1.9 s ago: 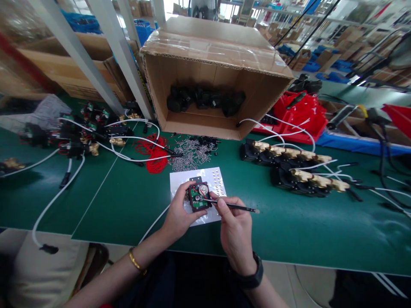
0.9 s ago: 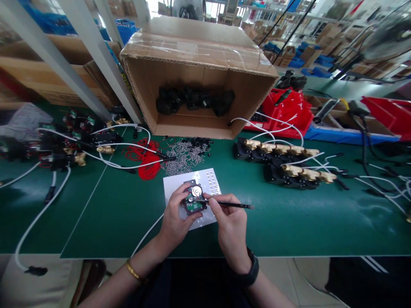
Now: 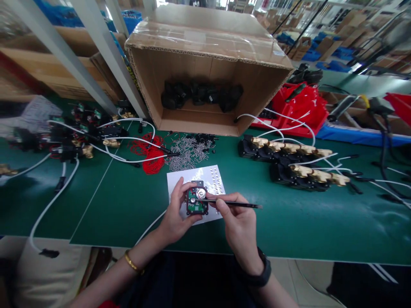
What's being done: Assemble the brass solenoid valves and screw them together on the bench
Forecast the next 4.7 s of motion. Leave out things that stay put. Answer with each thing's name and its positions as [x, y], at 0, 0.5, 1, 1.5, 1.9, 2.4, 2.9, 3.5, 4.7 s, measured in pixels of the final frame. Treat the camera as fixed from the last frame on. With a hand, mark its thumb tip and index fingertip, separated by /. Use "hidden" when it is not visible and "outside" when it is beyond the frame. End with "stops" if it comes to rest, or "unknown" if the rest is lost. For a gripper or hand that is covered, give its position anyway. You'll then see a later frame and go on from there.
black and brass solenoid valve with white cable: [196, 200] [196, 202] [198, 207] [200, 207] [200, 208] [199, 207] [198, 209] [199, 207] [196, 199]
black tweezers: [232, 204] [232, 216] [240, 216] [240, 218] [236, 219] [235, 210] [231, 209] [230, 210] [274, 157]
left hand: [200, 215]/[183, 181] [200, 218]/[187, 185] [202, 221]/[190, 186] [204, 224]/[197, 193] [204, 223]/[197, 193] [202, 223]/[198, 193] [202, 224]/[204, 195] [202, 223]/[204, 193] [194, 215]/[196, 197]
right hand: [219, 201]/[218, 200] [212, 211]/[210, 209] [223, 212]/[224, 211] [217, 218]/[220, 215] [213, 217]/[216, 218] [218, 209]/[220, 211] [213, 209]/[217, 211] [213, 206]/[215, 207] [262, 149]/[245, 147]

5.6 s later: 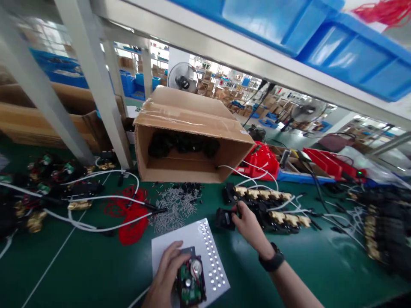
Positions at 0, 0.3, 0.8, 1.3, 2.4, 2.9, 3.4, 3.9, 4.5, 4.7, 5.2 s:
black and brass solenoid valve with white cable: [191, 281] [191, 281] [194, 296] [208, 301] [201, 296] [212, 290] [197, 272] [201, 293] stops
black tweezers: [232, 212] [253, 284] hidden hidden [219, 288] [230, 291] [205, 301] [215, 269] [224, 241] [223, 238] [220, 231]
black plastic valve cover: [224, 219] [256, 252] [255, 259] outside [205, 300] [220, 291] [200, 285] outside stops
left hand: [191, 297]/[189, 258] [191, 300]/[184, 257] outside/[183, 265] outside/[206, 264] [200, 268]/[202, 264] [188, 286]/[185, 249] [141, 221]/[143, 216] [191, 204]/[188, 198] [168, 266]/[168, 260] [184, 266]/[181, 265] unknown
right hand: [234, 211]/[233, 210] [265, 275]/[251, 259] [249, 261]/[242, 245] [229, 294]/[215, 268] outside/[205, 291] [225, 299]/[216, 289] [215, 290]/[198, 281] [194, 210]/[195, 208] [215, 257]/[214, 254] unknown

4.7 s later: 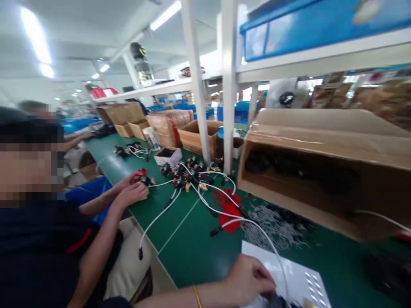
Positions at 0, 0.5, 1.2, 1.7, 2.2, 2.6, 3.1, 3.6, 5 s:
black and brass solenoid valve with white cable: [288, 304] [288, 304] [288, 304] [288, 304] [288, 304] [288, 304] [288, 304] outside outside
black tweezers: outside [347, 302] [338, 282] [322, 251] outside outside outside hidden hidden

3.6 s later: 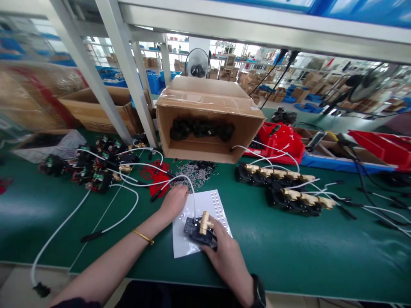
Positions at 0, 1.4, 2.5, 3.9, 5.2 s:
black and brass solenoid valve with white cable: [202, 231] [203, 230] [269, 196] [263, 196] [263, 196]
black and brass solenoid valve with white cable: [100, 181] hidden hidden [175, 216] [211, 253]
black tweezers: hidden hidden hidden [197, 217] [244, 229]
left hand: [186, 192]/[187, 196] [189, 180]/[193, 179] [273, 208]/[275, 192] [177, 233]/[175, 196] [215, 277]/[220, 228]
right hand: [209, 248]/[209, 217] [202, 249]/[206, 227] [319, 207]/[324, 203] [185, 219]/[186, 222] [231, 224]/[232, 230]

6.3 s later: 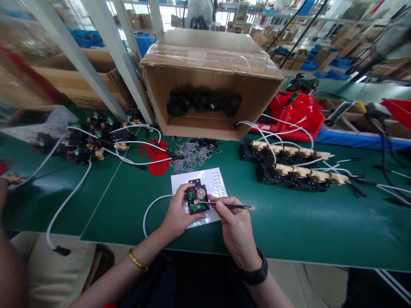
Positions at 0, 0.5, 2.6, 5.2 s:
black tweezers: [228, 204] [227, 206] [240, 198] hidden
black plastic valve cover: hidden hidden [258, 219] [200, 201]
left hand: [205, 215]/[194, 187] [206, 213]/[194, 187] [202, 201]/[190, 184] [203, 214]/[195, 186]
right hand: [217, 202]/[220, 202] [217, 203]/[220, 204] [249, 207]/[247, 199] unknown

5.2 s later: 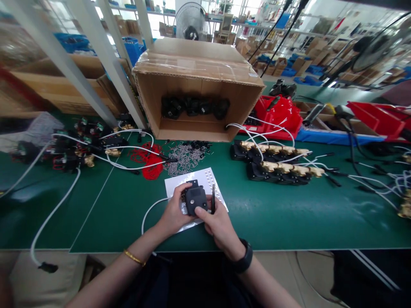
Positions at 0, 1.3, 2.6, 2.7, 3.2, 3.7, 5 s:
black and brass solenoid valve with white cable: [195, 199] [198, 194] [196, 191] [196, 191] [195, 191] [188, 185] [193, 199]
black tweezers: hidden [206, 193] [225, 204] [225, 203] [225, 198] hidden [209, 199]
black plastic valve cover: [196, 200] [198, 196] [217, 185] [217, 185] [217, 185] [214, 192] [194, 201]
left hand: [199, 213]/[190, 187] [202, 209]/[197, 183] [203, 203]/[193, 181] [203, 203]/[193, 181] [202, 205]/[192, 181] [197, 196]/[183, 172] [190, 196]/[192, 183]

